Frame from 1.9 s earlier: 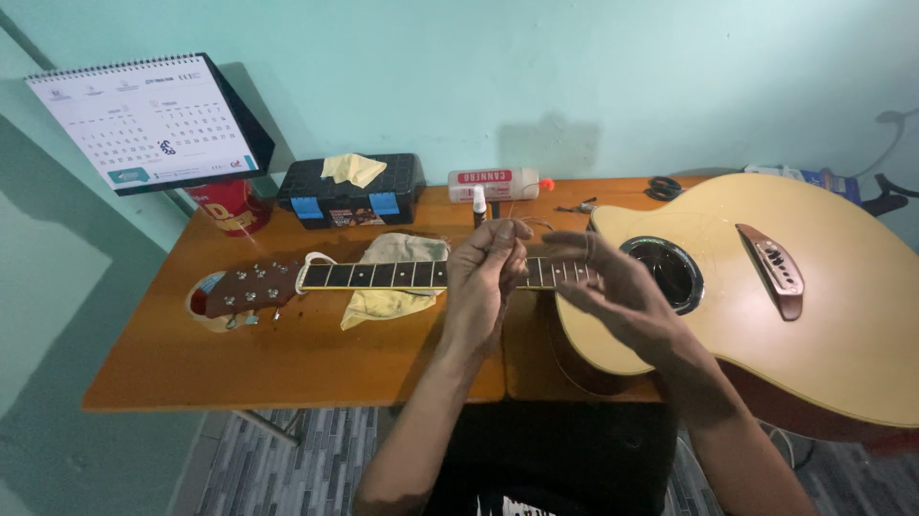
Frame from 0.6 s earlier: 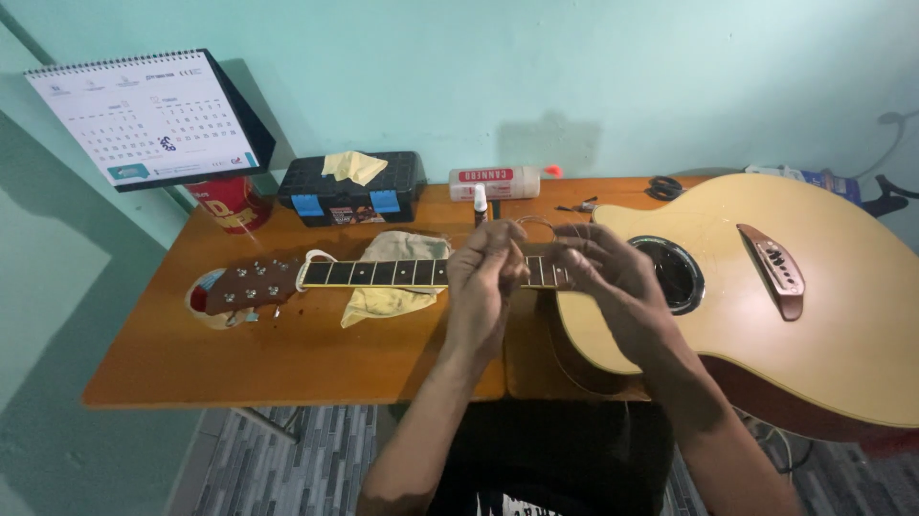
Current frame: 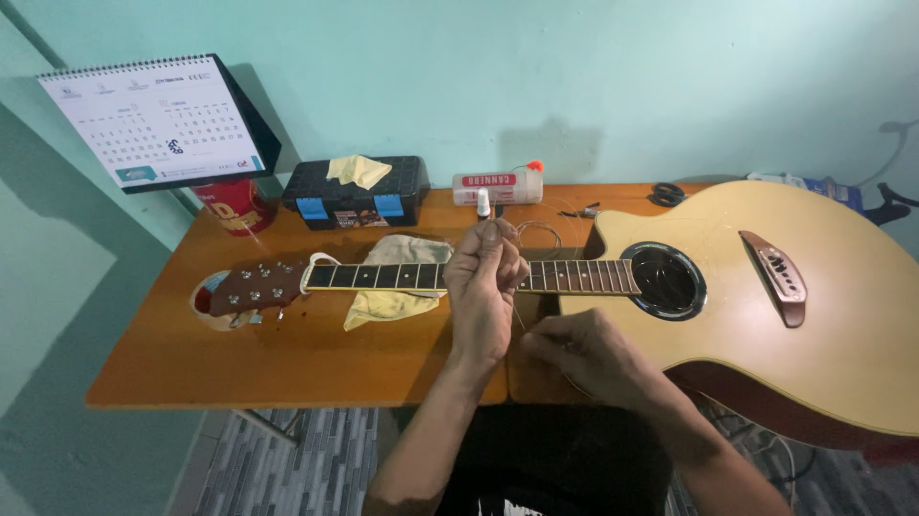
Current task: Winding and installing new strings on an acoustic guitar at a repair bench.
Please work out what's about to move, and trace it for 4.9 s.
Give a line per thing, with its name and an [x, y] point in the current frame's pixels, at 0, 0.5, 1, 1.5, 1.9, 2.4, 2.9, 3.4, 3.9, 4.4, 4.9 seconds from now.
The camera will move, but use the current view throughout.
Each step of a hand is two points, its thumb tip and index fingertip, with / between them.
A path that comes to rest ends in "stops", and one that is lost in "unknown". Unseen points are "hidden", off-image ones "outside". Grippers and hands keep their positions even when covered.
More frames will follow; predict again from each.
guitar string with red tag: [517, 284] [528, 276] [526, 285] [497, 266] [524, 283] [579, 284] [572, 281] [580, 288] [584, 295] [577, 295] [547, 276]
left hand: [495, 227]/[518, 231] [503, 232]/[526, 238] [495, 230]/[515, 233] [474, 230]/[494, 230] [500, 238]/[516, 229] [541, 257]/[564, 261] [535, 254]/[562, 257] [539, 254]/[562, 264] [557, 263]/[578, 278] [548, 258]/[567, 267] [524, 252]/[543, 257]
right hand: [536, 340]/[527, 348] [536, 303]/[536, 283] [544, 333]/[548, 366] [640, 311]/[620, 291] [544, 353]/[523, 356] [618, 259]/[612, 239] [631, 267]/[617, 262] [641, 280]/[632, 265] [617, 312]/[615, 287] [592, 297]/[577, 292] [703, 310]/[680, 297]

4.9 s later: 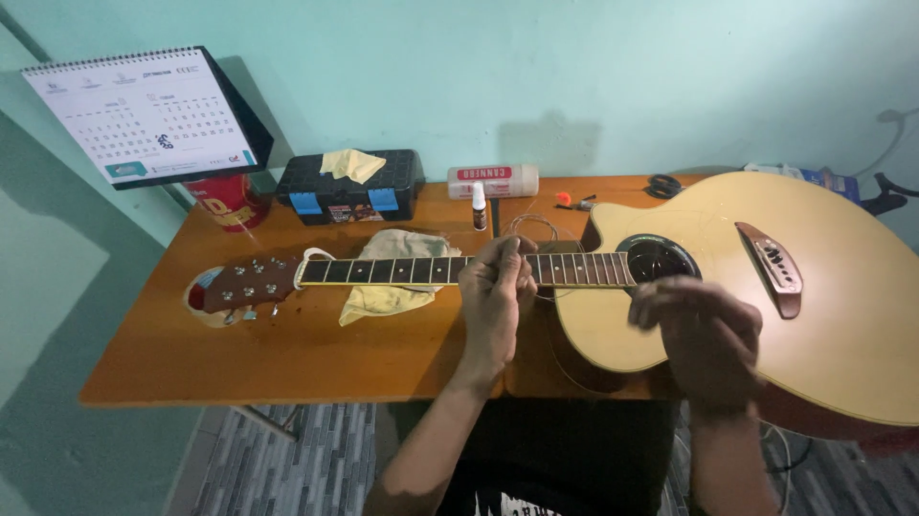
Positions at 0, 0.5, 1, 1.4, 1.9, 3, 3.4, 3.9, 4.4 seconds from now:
guitar string with red tag: [540, 269] [541, 270] [574, 285] [595, 309] [574, 293] [574, 294] [583, 310] stops
left hand: [517, 246]/[536, 250] [511, 243]/[533, 250] [532, 255]/[555, 265] [573, 270]/[587, 285] [547, 261]/[562, 276] [538, 261]/[558, 276] [547, 259]/[582, 275] [543, 263]/[581, 267] [562, 275]/[576, 292]
right hand: [696, 302]/[672, 289] [574, 354]/[562, 349] [638, 275]/[633, 265] [600, 286]/[591, 263] [693, 291]/[612, 281] [693, 285]/[666, 238] [605, 281]/[596, 238] [608, 278]/[598, 237] [604, 282]/[608, 234]

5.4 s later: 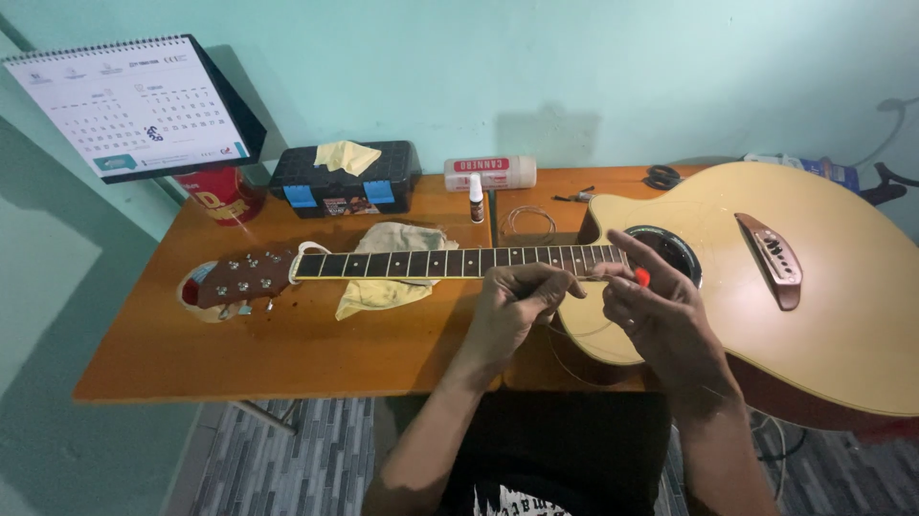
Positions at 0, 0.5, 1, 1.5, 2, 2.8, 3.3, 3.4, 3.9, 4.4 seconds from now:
guitar string with red tag: [586, 304] [591, 321] [585, 304] [576, 308] [586, 306] [578, 308] [574, 304] [575, 305] [568, 311] [568, 311]
left hand: [574, 275]/[578, 290] [586, 300]/[591, 311] [569, 278]/[568, 310] [575, 280]/[573, 298] [592, 286]/[591, 287] [577, 289]/[568, 280] [557, 262]/[569, 293] [558, 261]/[573, 292] [567, 277]/[565, 310] [562, 284]/[559, 311]
right hand: [620, 288]/[612, 233] [627, 303]/[613, 314] [591, 281]/[580, 264] [593, 300]/[581, 294] [612, 275]/[620, 256] [596, 287]/[581, 288] [587, 294]/[619, 241] [589, 286]/[601, 249] [589, 299]/[563, 300] [583, 303]/[574, 297]

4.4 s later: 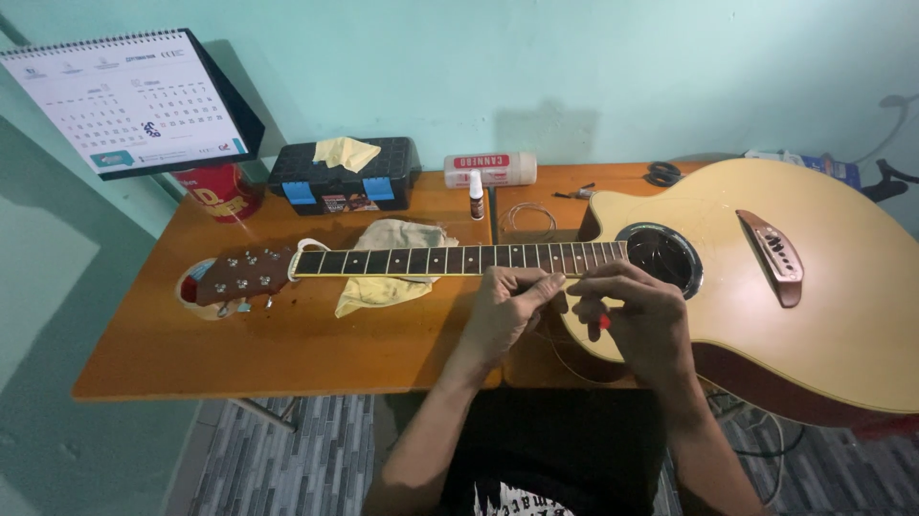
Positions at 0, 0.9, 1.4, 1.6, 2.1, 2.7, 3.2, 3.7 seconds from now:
guitar string with red tag: [569, 307] [565, 303] [576, 306] [569, 301] [561, 308] [569, 302] [556, 287] [554, 269]
left hand: [563, 280]/[560, 307] [566, 273]/[557, 298] [586, 287]/[579, 313] [567, 276]/[568, 304] [559, 272]/[554, 308] [564, 273]/[561, 310] [549, 255]/[546, 293] [554, 239]/[558, 263]
right hand: [584, 298]/[575, 293] [575, 296]/[556, 293] [599, 256]/[580, 265] [595, 261]/[606, 240] [576, 298]/[557, 296] [592, 267]/[591, 254] [573, 278]/[554, 271] [560, 220]/[547, 231]

